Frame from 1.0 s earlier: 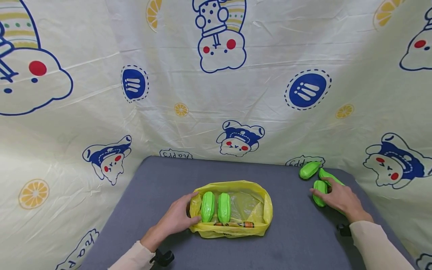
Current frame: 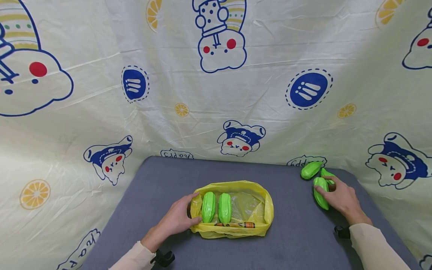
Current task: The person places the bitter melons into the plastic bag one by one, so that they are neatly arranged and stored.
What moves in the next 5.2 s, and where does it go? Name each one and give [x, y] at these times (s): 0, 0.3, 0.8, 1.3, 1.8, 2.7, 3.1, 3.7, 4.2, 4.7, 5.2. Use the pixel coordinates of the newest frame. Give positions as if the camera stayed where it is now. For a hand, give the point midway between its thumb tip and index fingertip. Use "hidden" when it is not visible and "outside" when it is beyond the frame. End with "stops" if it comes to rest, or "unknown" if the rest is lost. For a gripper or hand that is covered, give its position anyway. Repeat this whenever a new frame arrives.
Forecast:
green bitter melon: [321, 193] [321, 190] [316, 187] [309, 184] [300, 184] [281, 184] [275, 185] [261, 189] [252, 193] [247, 196] [243, 201]
right hand: [326, 180] [324, 177] [319, 173] [312, 171] [303, 170] [286, 170] [280, 170] [266, 175] [257, 180] [252, 184] [247, 187]

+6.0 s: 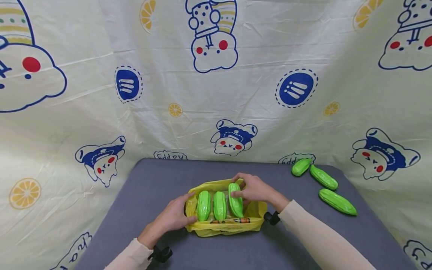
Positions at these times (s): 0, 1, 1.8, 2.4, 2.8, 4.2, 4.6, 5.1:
right hand: [238, 188] [235, 192] [237, 192] [242, 187] [249, 182] [294, 183] [306, 184] [319, 186]

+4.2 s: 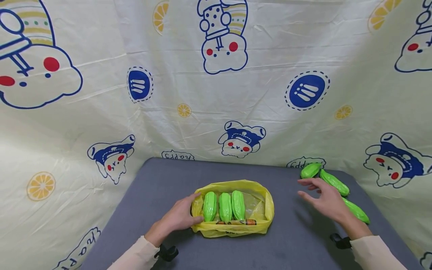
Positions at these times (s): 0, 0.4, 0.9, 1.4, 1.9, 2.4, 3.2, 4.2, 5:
green bitter melon: [352, 210] [352, 210] [352, 210] [352, 210] [348, 207] [347, 206] [345, 207] [339, 204] [333, 203]
right hand: [303, 187] [315, 189] [329, 191] [341, 196] [344, 199] [344, 201] [343, 201] [334, 198] [326, 196]

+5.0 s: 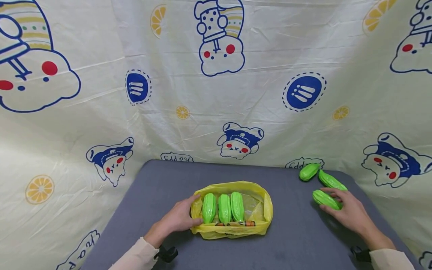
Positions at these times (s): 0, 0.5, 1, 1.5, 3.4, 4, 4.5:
green bitter melon: [331, 202] [327, 202] [323, 201] [320, 199] [300, 198] [294, 195] [288, 194]
right hand: [325, 196] [321, 196] [318, 195] [315, 194] [297, 192] [290, 191] [285, 188]

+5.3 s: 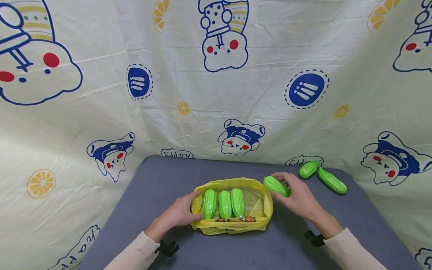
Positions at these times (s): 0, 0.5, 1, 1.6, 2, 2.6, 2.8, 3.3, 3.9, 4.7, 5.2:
green bitter melon: [278, 188] [271, 187] [264, 187] [258, 188] [255, 189] [252, 192] [251, 196] [250, 200] [250, 202] stops
right hand: [277, 183] [271, 181] [263, 180] [258, 178] [256, 179] [254, 181] [252, 183] [250, 189] [250, 193] [253, 186] [264, 175]

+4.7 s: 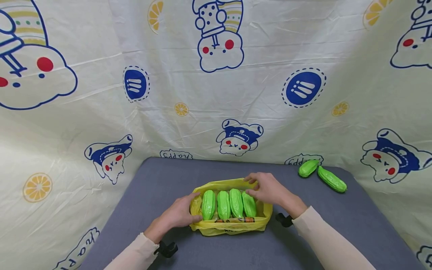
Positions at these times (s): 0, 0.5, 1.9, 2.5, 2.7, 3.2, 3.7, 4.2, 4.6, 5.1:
green bitter melon: [308, 168] [308, 168] [308, 168] [306, 168] [306, 169] [303, 171] [301, 170] [301, 171] [299, 171] [297, 171]
right hand: [251, 185] [262, 175] [305, 169] stops

